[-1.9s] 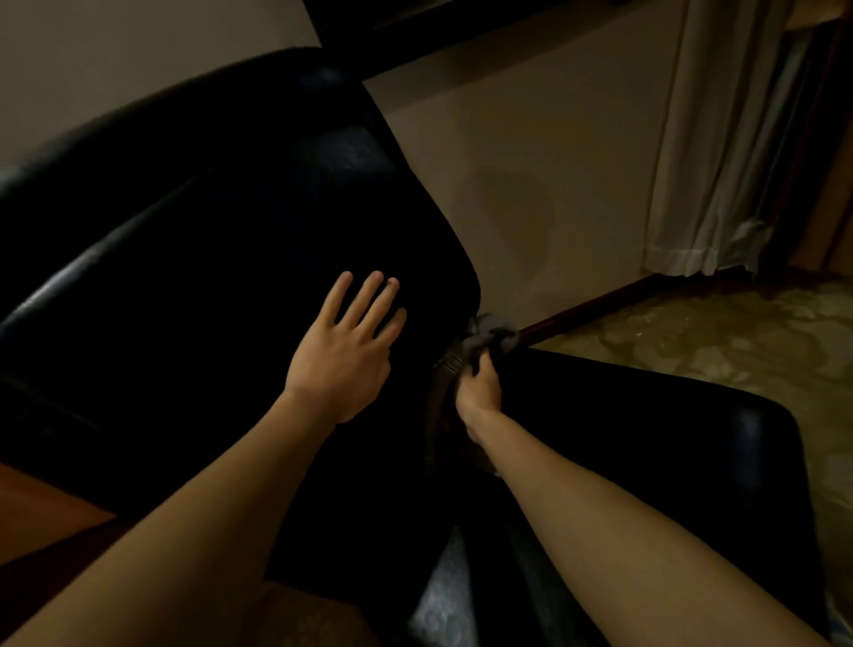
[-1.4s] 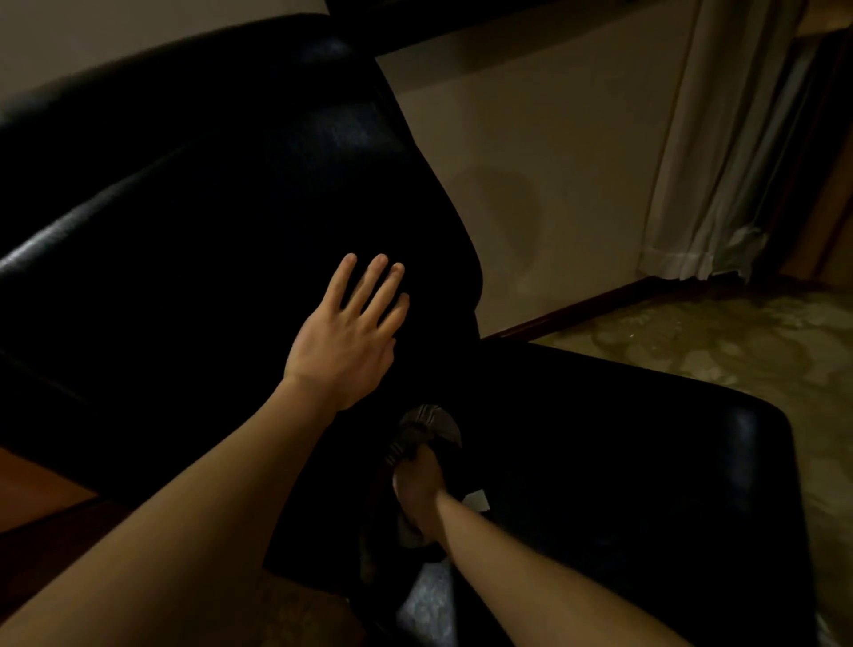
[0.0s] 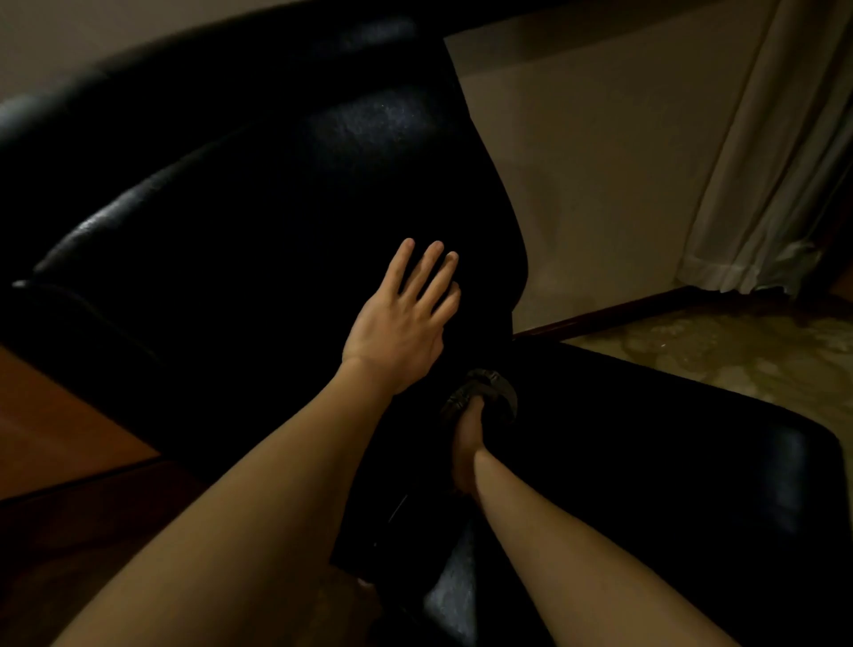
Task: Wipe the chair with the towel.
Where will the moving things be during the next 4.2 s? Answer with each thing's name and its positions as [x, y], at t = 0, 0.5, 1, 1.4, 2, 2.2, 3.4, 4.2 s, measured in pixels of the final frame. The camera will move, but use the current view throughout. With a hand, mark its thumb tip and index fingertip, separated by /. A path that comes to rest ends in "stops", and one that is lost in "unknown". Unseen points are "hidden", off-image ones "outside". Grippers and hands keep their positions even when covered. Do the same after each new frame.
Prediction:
black office chair: [420, 360] [415, 376] [423, 457] [375, 480] [357, 452] [318, 440] outside hidden
gray striped towel: hidden [403, 529] [365, 500] [248, 351] [195, 404] [144, 307] outside hidden
left hand: [451, 330]/[458, 275] [401, 412]/[421, 359] [243, 506]/[269, 409] [123, 542]/[161, 441] [30, 462]/[14, 320] outside outside unknown

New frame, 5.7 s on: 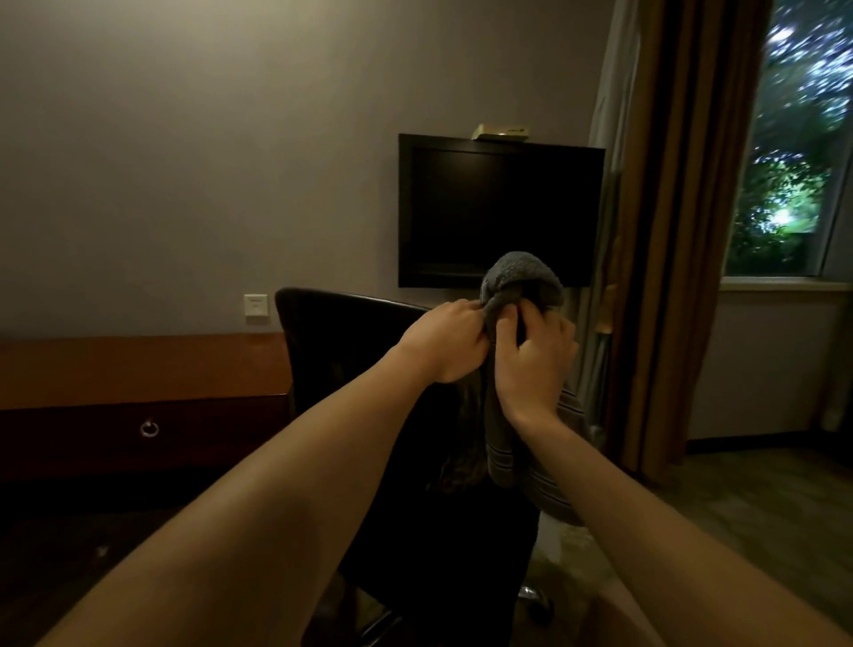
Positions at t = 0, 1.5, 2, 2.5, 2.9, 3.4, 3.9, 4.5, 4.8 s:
black office chair: [433, 460] [455, 389] [453, 448] [425, 431] [405, 434] [413, 424] [422, 421] stops
gray striped towel: [520, 360] [565, 311] [568, 332] [536, 337] [460, 342] [449, 342] [408, 357] [369, 416] [383, 389]
left hand: [488, 330]/[485, 341] [512, 302]/[495, 321] [514, 318]/[505, 318] [431, 301]/[419, 310] [375, 295]/[376, 299] [378, 286]/[383, 298] [347, 283]/[343, 319] [337, 293]/[348, 298] [336, 293]/[346, 316]
right hand: [509, 310]/[504, 309] [535, 307]/[546, 304] [540, 319]/[558, 309] [502, 328]/[521, 296] [422, 335]/[420, 298] [410, 350]/[413, 303] [385, 363]/[363, 326] [329, 437]/[305, 420] [352, 392]/[326, 362]

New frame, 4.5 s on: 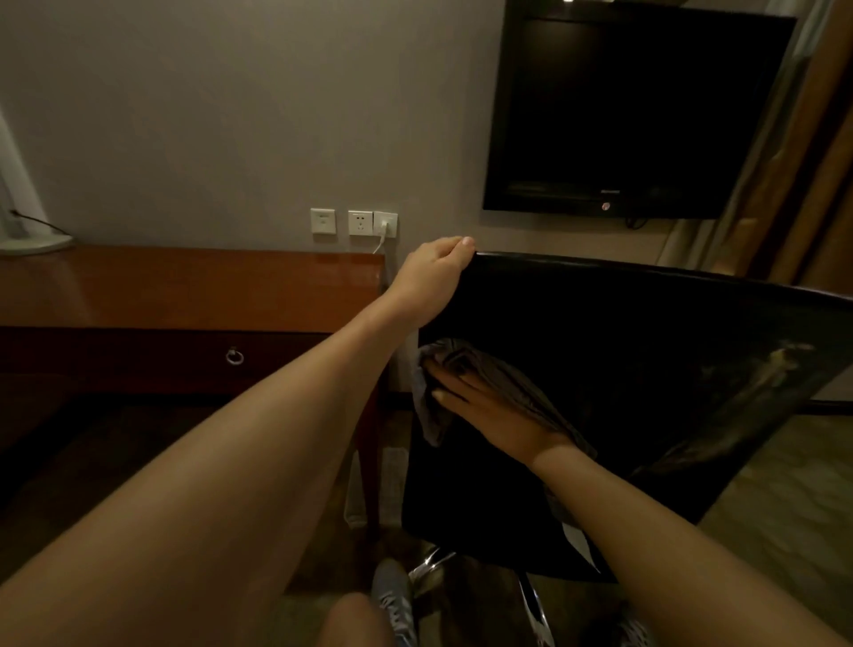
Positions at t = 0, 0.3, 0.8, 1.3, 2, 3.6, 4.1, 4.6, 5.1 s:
black office chair: [573, 420] [584, 421] [593, 434] [623, 436] [629, 409] [622, 396] [623, 395] [612, 396] [633, 388]
gray striped towel: [493, 394] [515, 366] [610, 352] [696, 398] [702, 427] [702, 444] [691, 435] [732, 432] [821, 393]
left hand: [469, 239]/[474, 243] [467, 239]/[473, 268] [491, 253]/[489, 243] [654, 365]/[671, 310] [676, 371]/[701, 320] [694, 380]/[783, 348] [703, 385]/[780, 347] [695, 409]/[750, 385] [727, 399]/[782, 346]
right hand: [445, 414]/[416, 389] [474, 364]/[446, 326] [571, 325]/[580, 260] [636, 359]/[681, 304] [664, 387]/[706, 337] [672, 436]/[715, 432] [680, 428]/[661, 440] [749, 421]/[743, 404] [823, 342]/[836, 325]

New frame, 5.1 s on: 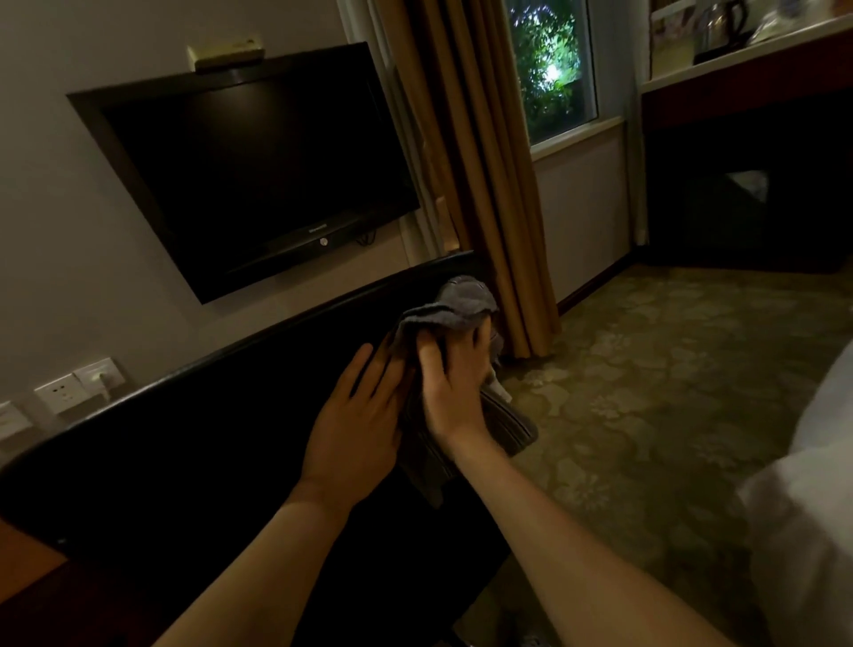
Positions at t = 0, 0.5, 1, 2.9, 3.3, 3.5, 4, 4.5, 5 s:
black office chair: [307, 474] [314, 462] [305, 455] [298, 499] [288, 522] [286, 518] [281, 511] stops
gray striped towel: [456, 367] [455, 415] [450, 361] [441, 392] [430, 421] [425, 437] [411, 476] [422, 455] [386, 495]
left hand: [407, 412]/[407, 344] [407, 417]/[416, 356] [397, 416]/[378, 363] [372, 438]/[368, 373] [351, 452]/[348, 392] unknown
right hand: [423, 327]/[437, 299] [437, 377]/[440, 363] [404, 341]/[405, 310] [438, 343]/[423, 351] unknown

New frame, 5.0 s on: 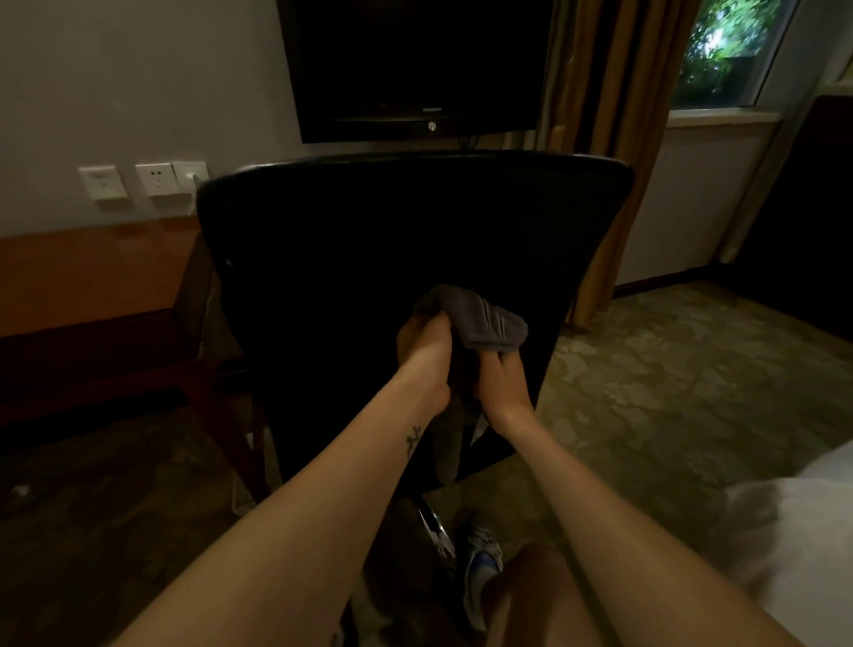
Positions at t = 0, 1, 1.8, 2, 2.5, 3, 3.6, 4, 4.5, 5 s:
gray striped towel: [467, 347] [343, 381] [356, 341] [367, 326] [361, 406] [340, 447] [245, 355] [245, 376] [273, 390] [251, 359]
left hand: [441, 313]/[443, 311] [284, 343]/[286, 332] [303, 290]/[301, 273] [312, 285]/[314, 270] [305, 377]/[313, 369] [295, 423]/[302, 429] [200, 310]/[210, 306] [217, 346]/[227, 340] [236, 357]/[245, 351] [206, 327]/[223, 325]
right hand: [477, 328]/[470, 314] [377, 328]/[364, 349] [400, 288]/[385, 308] [408, 274]/[396, 297] [394, 380]/[382, 399] [367, 422]/[357, 431] [283, 331]/[263, 332] [266, 338]/[254, 352] [309, 350]/[287, 357] [292, 331]/[275, 343]

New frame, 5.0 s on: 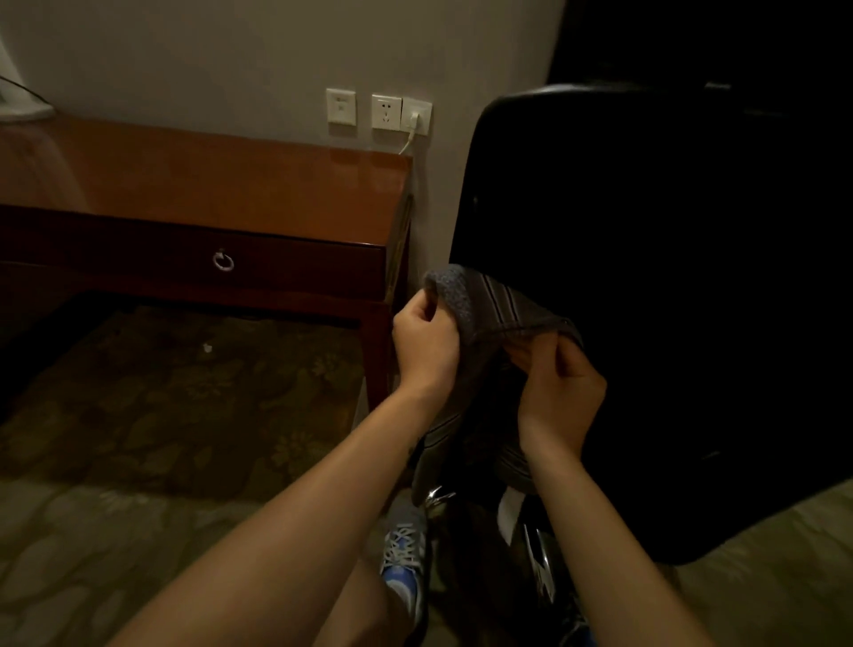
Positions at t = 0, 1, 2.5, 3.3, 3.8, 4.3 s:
gray striped towel: [486, 347] [476, 436] [473, 496] [455, 482] [469, 463] [563, 453]
left hand: [448, 294]/[470, 298] [444, 394]/[455, 388] [437, 469]/[440, 458] [424, 459]/[428, 450] [448, 436]/[450, 430] [519, 412]/[528, 407]
right hand: [546, 333]/[519, 339] [534, 420]/[516, 442] [512, 491]/[501, 495] [484, 495]/[486, 486] [506, 474]/[501, 463] [625, 447]/[615, 452]

